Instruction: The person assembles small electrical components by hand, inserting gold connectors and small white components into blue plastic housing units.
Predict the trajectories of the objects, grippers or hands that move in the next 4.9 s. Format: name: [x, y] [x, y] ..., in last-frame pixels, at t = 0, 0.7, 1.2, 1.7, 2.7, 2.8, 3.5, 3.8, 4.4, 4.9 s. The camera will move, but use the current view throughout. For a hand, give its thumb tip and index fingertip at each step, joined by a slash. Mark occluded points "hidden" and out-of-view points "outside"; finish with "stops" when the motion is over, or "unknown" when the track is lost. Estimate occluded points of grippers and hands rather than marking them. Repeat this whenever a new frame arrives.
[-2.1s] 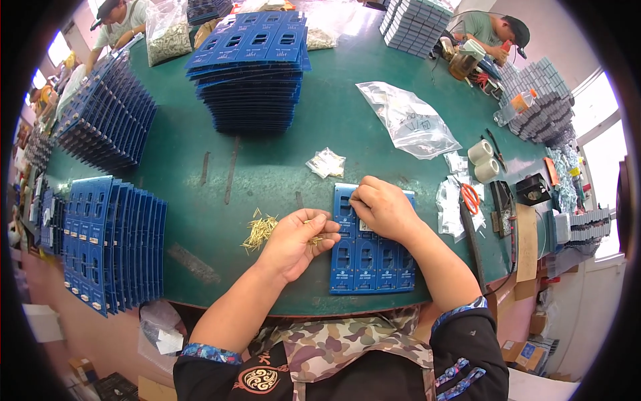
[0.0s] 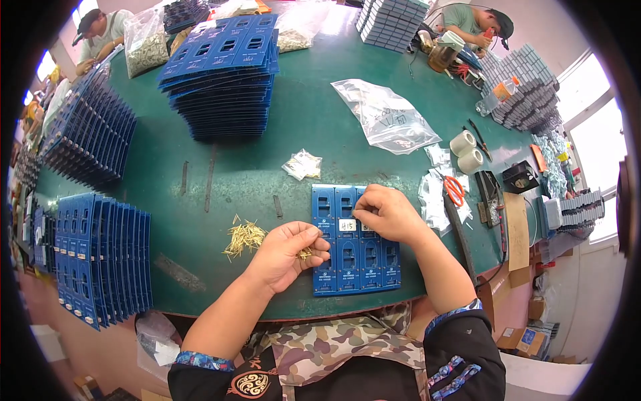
handful of gold connector pins: hidden [308, 255] [329, 252] [312, 240] [308, 241] [307, 241] [302, 232] stops
right hand: [359, 214]/[362, 212] [363, 225]/[357, 218] [351, 221]/[352, 223] [359, 211]/[362, 209] [358, 223]/[358, 215] [358, 223]/[358, 215] [363, 226]/[361, 215] [364, 224]/[361, 216] [360, 226]/[355, 215] [322, 257]/[314, 251]

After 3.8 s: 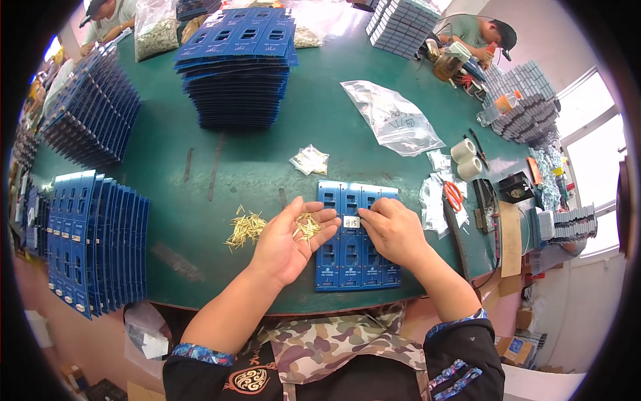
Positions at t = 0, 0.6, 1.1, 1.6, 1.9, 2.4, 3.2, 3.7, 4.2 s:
handful of gold connector pins: [306, 227] [306, 227] [307, 226] [309, 228] [309, 227] [317, 236] [311, 231] [317, 239] [319, 245]
left hand: [295, 199]/[321, 206] [292, 197]/[320, 205] [291, 199]/[320, 205] [293, 203]/[321, 207] [295, 206]/[322, 208] [317, 220]/[330, 215] [303, 208]/[328, 210] [312, 213]/[333, 214] [323, 219]/[333, 226]
right hand: [367, 223]/[364, 214] [363, 224]/[359, 213] [325, 252]/[318, 246] [327, 256]/[328, 251] [328, 254]/[328, 248] [351, 215]/[350, 217] [324, 243]/[321, 235] [338, 221]/[341, 219] [340, 216]/[340, 216]

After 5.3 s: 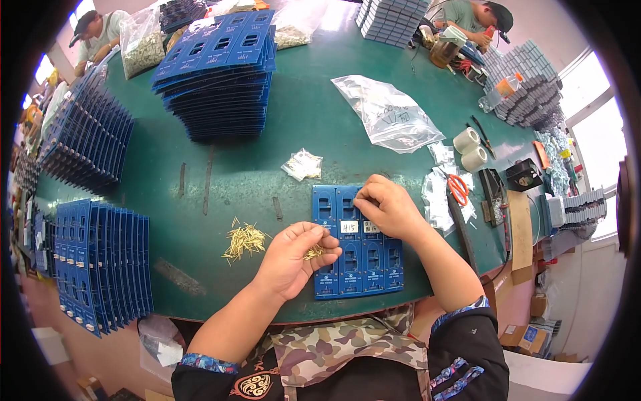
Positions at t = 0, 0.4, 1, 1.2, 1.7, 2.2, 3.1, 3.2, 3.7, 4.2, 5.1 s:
handful of gold connector pins: [314, 252] [316, 251] [318, 251] [324, 245] [318, 236] [313, 239] [313, 242] [314, 241] [317, 241] [319, 242] [312, 240]
right hand: [359, 204]/[363, 202] [356, 208]/[360, 206] [362, 215]/[356, 206] [361, 215]/[357, 208] [362, 202]/[364, 200] [359, 206]/[362, 203] [357, 215]/[356, 209] [356, 217]/[356, 209] [336, 232]/[338, 223] [331, 225]/[333, 220] [359, 202]/[364, 200]

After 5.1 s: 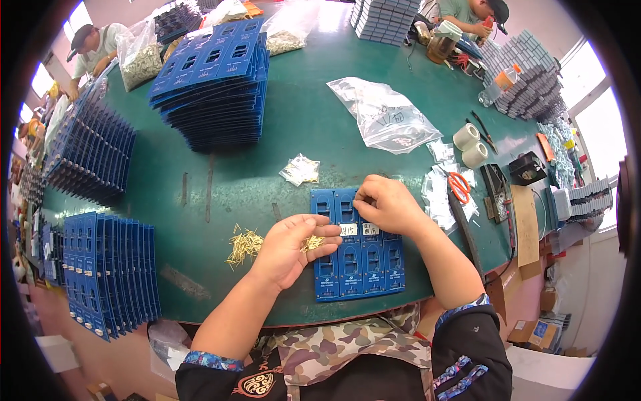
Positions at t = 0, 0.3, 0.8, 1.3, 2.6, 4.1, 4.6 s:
handful of gold connector pins: [311, 244] [314, 245] [316, 246] [318, 254] [325, 262] [334, 253] [343, 255]
left hand: [314, 217]/[326, 221] [316, 219]/[329, 223] [319, 222]/[330, 224] [318, 216]/[336, 236] [334, 229]/[339, 244] [339, 218]/[348, 235] [347, 215]/[362, 236]
right hand: [358, 204]/[364, 202] [354, 208]/[360, 205] [358, 213]/[358, 208] [345, 235]/[343, 220] [354, 247]/[340, 229] [378, 226]/[377, 219] [359, 237]/[352, 213]

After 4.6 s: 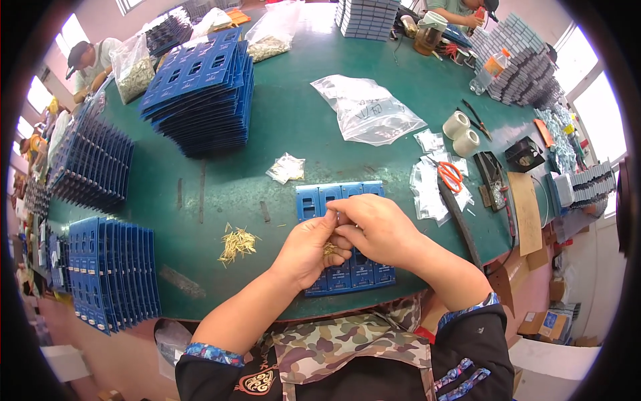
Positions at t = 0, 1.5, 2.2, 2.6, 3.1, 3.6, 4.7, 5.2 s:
handful of gold connector pins: [330, 250] [318, 247] [318, 244] [317, 250] [318, 253] [319, 245] stops
left hand: [330, 210]/[348, 230] [319, 211]/[334, 228] [318, 213]/[336, 224] [319, 214]/[334, 231] [321, 216]/[334, 234] [324, 220]/[336, 223] [318, 215]/[333, 219] [317, 213]/[338, 225]
right hand: [343, 231]/[334, 207] [365, 209]/[366, 208] [367, 219]/[364, 212] [337, 219]/[328, 212] [342, 217]/[341, 219] [363, 200]/[368, 197] [361, 212]/[361, 207] [334, 226]/[333, 219]

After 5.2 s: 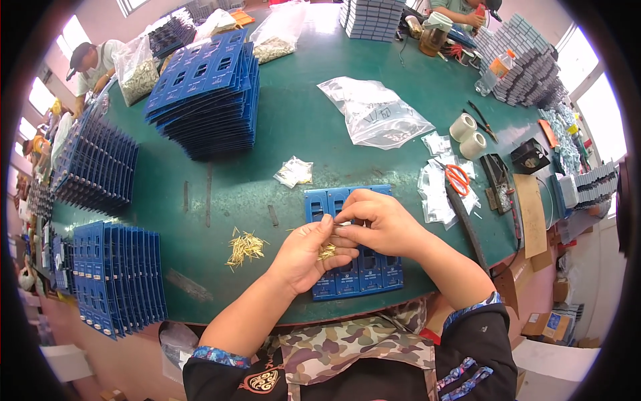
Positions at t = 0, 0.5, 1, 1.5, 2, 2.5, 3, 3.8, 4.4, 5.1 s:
left hand: [326, 216]/[347, 229] [327, 217]/[344, 231] [334, 223]/[344, 233] [337, 225]/[347, 235] [337, 226]/[347, 239] [331, 220]/[341, 237] [331, 221]/[342, 236] [331, 221]/[341, 235] [332, 221]/[346, 235] [335, 225]/[344, 228]
right hand: [344, 230]/[342, 223] [350, 218]/[354, 219] [352, 221]/[350, 221] [356, 216]/[352, 215] [353, 232]/[346, 222] [379, 196]/[378, 194] [372, 203]/[372, 200] [379, 206]/[377, 199] [346, 234]/[346, 225] [375, 200]/[379, 199]

